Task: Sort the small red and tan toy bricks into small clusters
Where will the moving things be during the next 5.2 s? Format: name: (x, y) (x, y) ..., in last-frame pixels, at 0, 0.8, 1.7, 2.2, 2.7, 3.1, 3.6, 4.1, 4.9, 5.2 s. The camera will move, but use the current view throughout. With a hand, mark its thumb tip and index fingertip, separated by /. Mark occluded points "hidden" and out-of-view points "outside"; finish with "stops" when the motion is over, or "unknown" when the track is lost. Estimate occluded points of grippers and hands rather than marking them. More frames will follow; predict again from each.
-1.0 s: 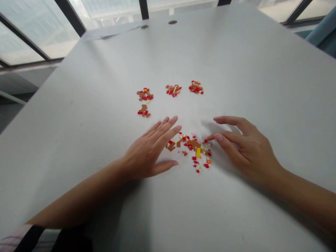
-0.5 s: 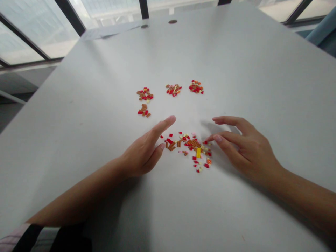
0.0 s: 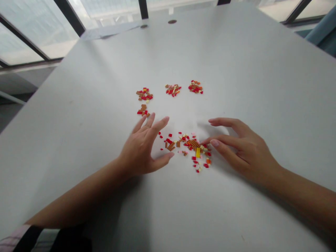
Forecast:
left hand: (169, 150)/(171, 121) (166, 149)/(180, 133) (160, 144)/(162, 143) (162, 143)/(165, 139) (169, 150)/(175, 133) (175, 160)/(180, 133) (174, 161)/(177, 133) stops
right hand: (211, 143)/(202, 144) (208, 146)/(193, 134) (209, 144)/(196, 138) (209, 147)/(194, 141) (207, 147)/(192, 137) (213, 143)/(201, 143) (216, 140)/(208, 145) (216, 144)/(207, 149) (215, 155)/(206, 159) (215, 162)/(205, 164)

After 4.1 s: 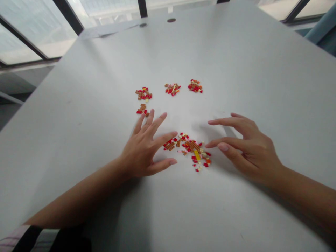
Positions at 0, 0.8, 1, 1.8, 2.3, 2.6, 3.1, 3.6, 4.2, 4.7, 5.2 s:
right hand: (216, 144)/(207, 148) (215, 154)/(206, 159) (216, 161)/(205, 164) (217, 176)/(198, 170) (213, 184)/(194, 173) (209, 167)/(190, 156) (208, 155)/(190, 144) (207, 149)/(192, 140) (206, 149)/(192, 138) (213, 144)/(200, 143) (214, 144)/(204, 144)

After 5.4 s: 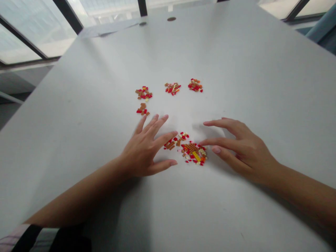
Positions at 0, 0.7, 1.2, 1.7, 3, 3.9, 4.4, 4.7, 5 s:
left hand: (173, 162)/(177, 135) (174, 162)/(177, 134) (174, 162)/(177, 134) (174, 162)/(176, 134) (186, 177)/(183, 127) (187, 179)/(187, 129) (187, 188)/(184, 132) (183, 185)/(180, 133) (185, 187)/(181, 134)
right hand: (211, 146)/(198, 144) (212, 142)/(200, 141) (211, 143)/(200, 139) (211, 145)/(199, 139) (211, 139)/(201, 137) (210, 143)/(200, 143) (212, 142)/(202, 142) stops

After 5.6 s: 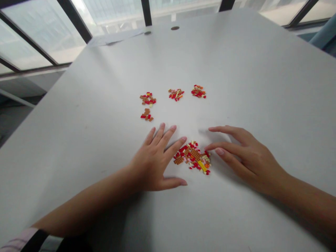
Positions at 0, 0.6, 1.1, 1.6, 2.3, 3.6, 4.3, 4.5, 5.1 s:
tiny toy brick: hidden hidden hidden hidden hidden (188, 156) (147, 120) stops
flat tan toy plate: (178, 160) (178, 160) (178, 160) (178, 157) hidden hidden (172, 156) stops
left hand: (188, 188)/(185, 139) (178, 161)/(182, 149) (180, 163)/(181, 149) (176, 158)/(181, 151) (185, 158)/(183, 153) (188, 152)/(184, 151) (144, 120)/(142, 119) (144, 122)/(143, 121) (145, 121)/(145, 121)
right hand: (217, 150)/(206, 149) (213, 162)/(201, 156) (213, 160)/(200, 152) (203, 168)/(190, 151) (208, 165)/(193, 152) (210, 160)/(198, 152) stops

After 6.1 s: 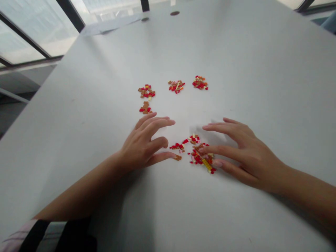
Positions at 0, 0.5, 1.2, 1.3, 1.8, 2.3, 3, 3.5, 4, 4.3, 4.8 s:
left hand: (177, 156)/(165, 148) (175, 157)/(166, 146) (176, 167)/(169, 143) (176, 168)/(173, 138) (175, 168)/(175, 136) stops
right hand: (213, 158)/(199, 152) (214, 162)/(199, 156) (224, 149)/(206, 148) (217, 157)/(200, 150) (217, 152)/(200, 146) (221, 148)/(211, 149) (222, 154)/(213, 158) (215, 157)/(208, 160) (214, 160)/(208, 159) (212, 158)/(208, 157) (210, 157)/(205, 154)

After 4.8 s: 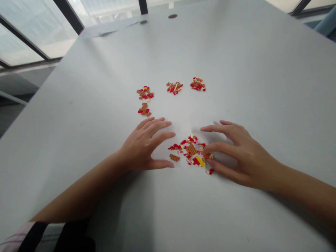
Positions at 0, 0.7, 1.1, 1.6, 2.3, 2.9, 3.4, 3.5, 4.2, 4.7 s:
small orange toy brick: (207, 156) (207, 152) (207, 147) (205, 145) (206, 150) (205, 155) hidden hidden hidden hidden
tiny red toy brick: hidden hidden hidden hidden hidden (172, 148) (174, 145) (175, 145) (169, 135) (138, 112)
left hand: (174, 168)/(174, 136) (174, 168)/(174, 136) (174, 167)/(174, 136) (175, 164)/(174, 135) (173, 156)/(174, 135) (169, 149)/(167, 149) (168, 145)/(170, 146) (169, 146)/(171, 146) (164, 133)/(164, 134) (134, 113)/(135, 114)
right hand: (208, 157)/(203, 154) (210, 152)/(206, 151) (212, 145)/(209, 146) (209, 143)/(207, 147) (209, 151)/(207, 152) (208, 155)/(204, 155) stops

